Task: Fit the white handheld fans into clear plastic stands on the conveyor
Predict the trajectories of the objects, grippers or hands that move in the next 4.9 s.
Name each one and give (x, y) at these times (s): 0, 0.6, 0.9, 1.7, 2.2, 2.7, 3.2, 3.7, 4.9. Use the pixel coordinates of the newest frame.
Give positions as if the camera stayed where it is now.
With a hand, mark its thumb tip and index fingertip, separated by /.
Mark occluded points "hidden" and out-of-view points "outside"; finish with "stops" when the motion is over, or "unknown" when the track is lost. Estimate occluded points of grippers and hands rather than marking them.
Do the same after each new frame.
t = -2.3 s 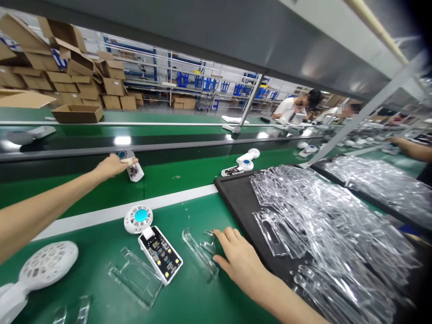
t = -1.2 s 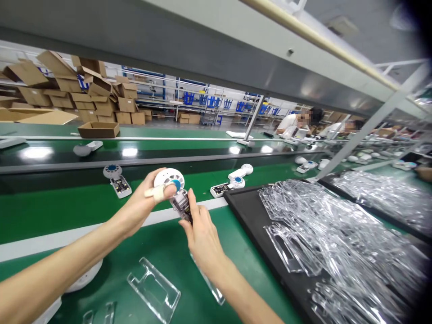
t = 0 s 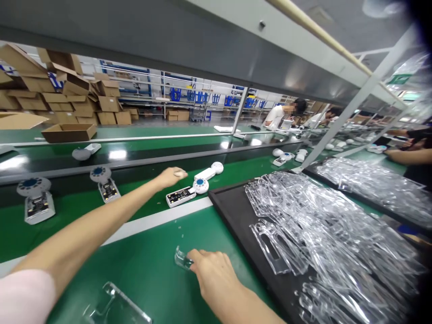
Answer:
white handheld fan: (188, 192) (172, 177) (157, 177) (161, 190) (126, 172) (90, 182) stops
white handheld fan: (209, 172) (209, 172) (209, 172) (209, 172) (209, 172) (157, 186) (140, 188) (129, 180) (166, 182)
clear plastic stand: (186, 261) (195, 201) (166, 190) (182, 208) (132, 186) (93, 189) stops
clear plastic stand: hidden hidden hidden hidden hidden (262, 236) (209, 232) (194, 210) (186, 197)
left hand: (188, 181)/(182, 177) (188, 164)/(181, 167) (179, 163)/(170, 163) (187, 183)/(182, 180) (141, 170)/(129, 172) (174, 185)/(169, 172) (168, 185)/(161, 177) (137, 143)/(159, 153) (178, 173)/(181, 174)
right hand: (200, 268)/(188, 268) (193, 206)/(195, 190) (169, 192)/(179, 176) (204, 185)/(189, 197) (252, 232)/(270, 220) (267, 246)/(273, 233) (212, 249)/(211, 224) (185, 227)/(186, 205) (197, 186)/(188, 184)

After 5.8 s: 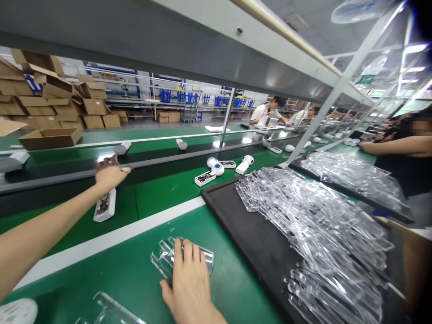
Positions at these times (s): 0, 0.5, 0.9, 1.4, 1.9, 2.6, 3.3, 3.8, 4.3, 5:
white handheld fan: (93, 201) (62, 210) stops
white handheld fan: (209, 174) (207, 173) (200, 175) hidden hidden (126, 178) outside stops
white handheld fan: (222, 164) (222, 164) (222, 164) (222, 164) (222, 164) (222, 164) (169, 175) (153, 178) (117, 186) (108, 190)
clear plastic stand: (106, 211) (58, 221) stops
clear plastic stand: (192, 255) (186, 243) (178, 232) (163, 206) (121, 216) (139, 192) outside stops
clear plastic stand: (178, 259) (178, 259) (178, 259) (178, 259) (178, 259) (178, 259) (182, 247) (166, 193) (153, 198) (162, 201)

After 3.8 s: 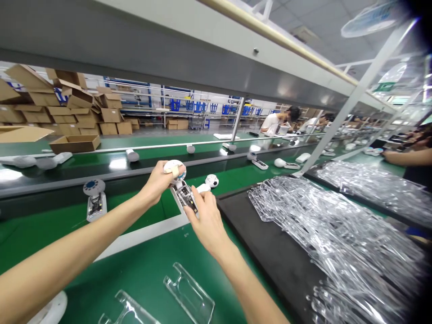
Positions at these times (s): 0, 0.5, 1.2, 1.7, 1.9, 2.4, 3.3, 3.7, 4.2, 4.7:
white handheld fan: (180, 184) (166, 188) (155, 192) (123, 193) (20, 217) stops
white fan with football pattern: (207, 185) (207, 185) (207, 185) (207, 185) (164, 199) (174, 185) (167, 183) (160, 187) (123, 194) (123, 194)
white handheld fan: (51, 310) (51, 310) (51, 310) (51, 310) (51, 310) (51, 310) (51, 310) (51, 310) (51, 310) (61, 248)
clear plastic stand: (130, 310) (130, 310) (130, 310) (130, 310) (130, 310) (130, 310) (130, 310) (130, 310) (118, 317) hidden
clear plastic stand: (186, 198) (177, 202) (184, 206) (124, 201) (114, 202) stops
clear plastic stand: (189, 293) (189, 293) (189, 293) (180, 289) (181, 281) (182, 196) (178, 198) (173, 203) (128, 201) hidden
left hand: (189, 166)/(179, 165) (183, 166)/(173, 166) (192, 190)/(184, 184) (144, 178)/(132, 175) (179, 190)/(168, 176) (172, 156)/(178, 160) (187, 176)/(187, 186) (177, 180)/(176, 182) (105, 237)/(101, 221) (65, 221)/(96, 195)
right hand: (188, 205)/(191, 185) (181, 215)/(188, 188) (203, 183)/(191, 200) (178, 317)/(184, 276) (186, 297)/(184, 264) (181, 206)/(189, 183) (182, 203)/(187, 183) (187, 185)/(179, 197) outside/(133, 299) unknown

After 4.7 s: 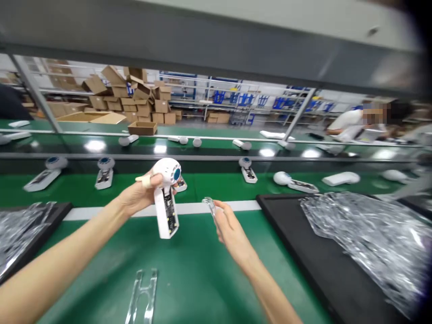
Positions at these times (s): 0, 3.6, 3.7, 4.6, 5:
white handheld fan: (166, 195) (145, 167) stops
white handheld fan: (248, 169) (193, 162) (192, 163) (174, 173) (176, 174)
bunch of clear plastic stands: hidden (340, 237) (316, 240) (215, 262) (202, 262)
clear plastic stand: hidden hidden hidden (204, 224) (208, 198)
left hand: (167, 179)/(174, 168) (200, 156)/(194, 152) (198, 155)/(193, 151) (180, 154)/(177, 156) (184, 156)/(181, 157)

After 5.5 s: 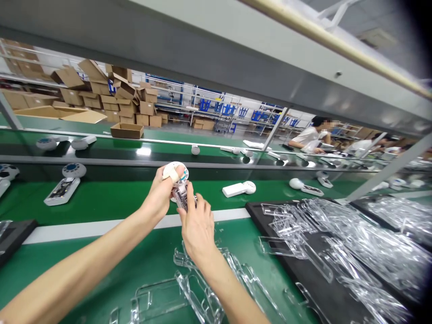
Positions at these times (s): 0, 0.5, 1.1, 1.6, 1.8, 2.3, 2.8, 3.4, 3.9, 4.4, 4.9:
white handheld fan: (179, 185) (155, 178) (109, 182) (83, 186) (83, 186) (83, 186) (83, 186) (83, 186) hidden hidden hidden
white handheld fan: (200, 194) (200, 194) (200, 194) (153, 190) (172, 189) (173, 181) (177, 177) (160, 179) (114, 179) stops
white handheld fan: (239, 189) (239, 189) (239, 189) (239, 189) (239, 189) (239, 189) (239, 189) (188, 191) (161, 192) (206, 190) (231, 186)
clear plastic stand: (183, 196) (171, 192) (111, 191) (85, 194) (85, 194) (85, 194) (85, 194) (85, 194) hidden hidden hidden
clear plastic stand: hidden hidden (190, 237) (202, 211) (179, 200) (183, 193) (187, 188) (174, 195) (120, 189) stops
clear plastic stand: hidden hidden hidden hidden hidden hidden hidden hidden (187, 258) (213, 196) (222, 198)
left hand: (186, 165)/(179, 167) (182, 171)/(178, 172) (120, 169)/(109, 173) (154, 178)/(145, 173) (182, 171)/(171, 167) (185, 166)/(172, 162) (185, 170)/(178, 166) (174, 174)/(170, 175) (174, 194)/(172, 178) (197, 163)/(197, 166) (222, 171)/(220, 171)
right hand: (182, 207)/(187, 184) (196, 179)/(184, 190) (187, 235)/(192, 236) (208, 209)/(201, 196) (178, 205)/(184, 188) (182, 201)/(187, 184) (185, 202)/(187, 179) (189, 183)/(181, 196) (196, 265)/(193, 266) (210, 200)/(215, 186) (220, 208)/(225, 186)

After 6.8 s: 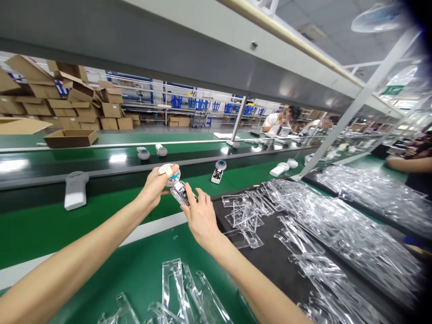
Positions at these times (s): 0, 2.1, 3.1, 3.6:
white handheld fan: (219, 171) hidden (188, 182) (186, 181)
clear plastic stand: hidden (279, 220) (196, 195) (204, 194)
right hand: (184, 205)/(186, 184) (277, 212)/(266, 204) (194, 201)/(198, 178) (218, 180)/(205, 191)

